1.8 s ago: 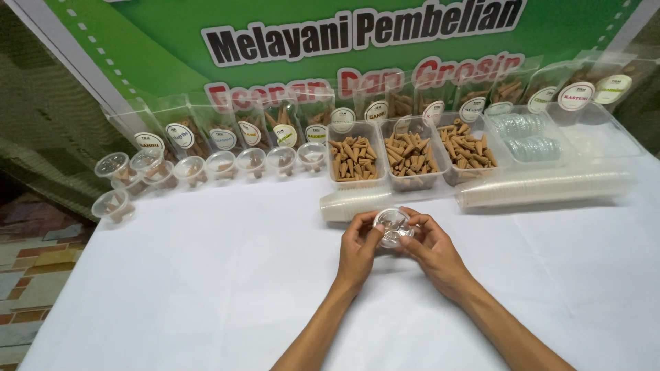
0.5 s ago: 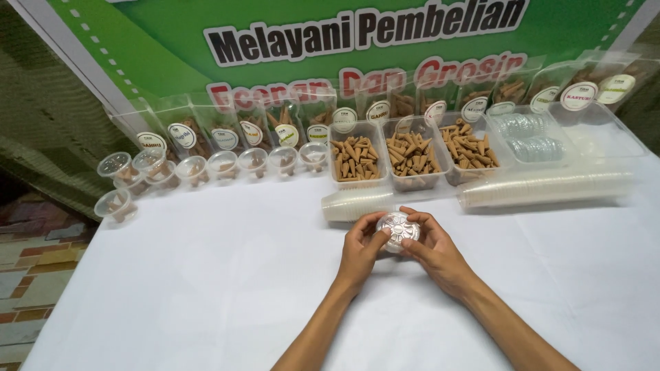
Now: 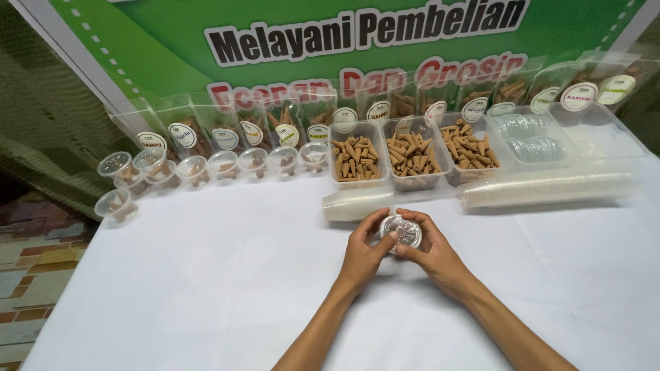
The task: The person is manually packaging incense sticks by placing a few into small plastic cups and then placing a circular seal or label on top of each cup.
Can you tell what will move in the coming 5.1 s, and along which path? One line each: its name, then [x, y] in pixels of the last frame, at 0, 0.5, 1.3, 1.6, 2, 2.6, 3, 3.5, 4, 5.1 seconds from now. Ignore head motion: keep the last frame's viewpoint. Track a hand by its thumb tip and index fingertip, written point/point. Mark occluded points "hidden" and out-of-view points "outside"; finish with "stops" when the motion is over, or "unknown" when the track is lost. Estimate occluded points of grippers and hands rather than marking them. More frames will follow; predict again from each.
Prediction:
left hand: [398, 234]/[389, 209] [390, 223]/[394, 215] [387, 222]/[392, 215] [397, 234]/[397, 216] [390, 225]/[389, 218] [395, 233]/[388, 213] [390, 225]/[394, 221] [394, 226]/[388, 219] [388, 223]/[397, 221] [396, 233]/[389, 212]

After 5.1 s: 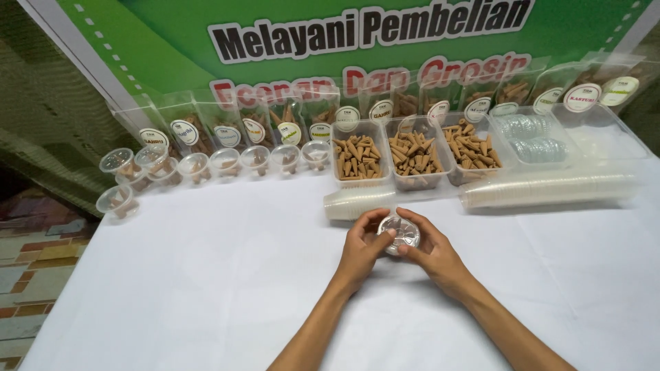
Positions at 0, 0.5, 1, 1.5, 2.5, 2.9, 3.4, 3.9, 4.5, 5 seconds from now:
left hand: [398, 232]/[391, 211] [394, 225]/[399, 221] [389, 226]/[389, 219] [401, 232]/[393, 210] [396, 227]/[394, 220] [400, 236]/[397, 219] [396, 230]/[397, 225] [394, 228]/[391, 217] [397, 233]/[391, 213] [397, 230]/[398, 227]
right hand: [389, 252]/[394, 212] [391, 261]/[398, 211] [390, 252]/[394, 213] [391, 253]/[398, 211] [390, 255]/[395, 213] [390, 260]/[396, 216] [389, 262]/[395, 216] [394, 246]/[397, 214] [393, 253]/[398, 215] [387, 266]/[393, 221]

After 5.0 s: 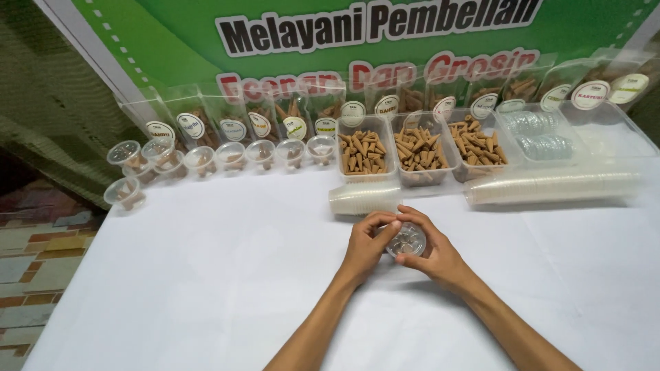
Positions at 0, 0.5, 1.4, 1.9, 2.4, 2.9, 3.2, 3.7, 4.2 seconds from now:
small clear lidded cup of incense cones: [406, 240] [392, 230] [198, 159] [197, 151] [191, 147] stops
left hand: [401, 224]/[402, 222] [375, 207]/[378, 203] [171, 165]/[171, 155] [181, 164]/[176, 155] [176, 165]/[172, 154] [177, 162]/[174, 152] [180, 164]/[177, 155] [182, 162]/[180, 155] [201, 162]/[209, 172]
right hand: [391, 260]/[397, 216] [385, 254]/[390, 205] [210, 170]/[222, 155] [210, 174]/[218, 152] [205, 184]/[207, 155] [204, 184]/[205, 157] [204, 182]/[205, 157] [203, 180]/[203, 158] [217, 179]/[211, 174]

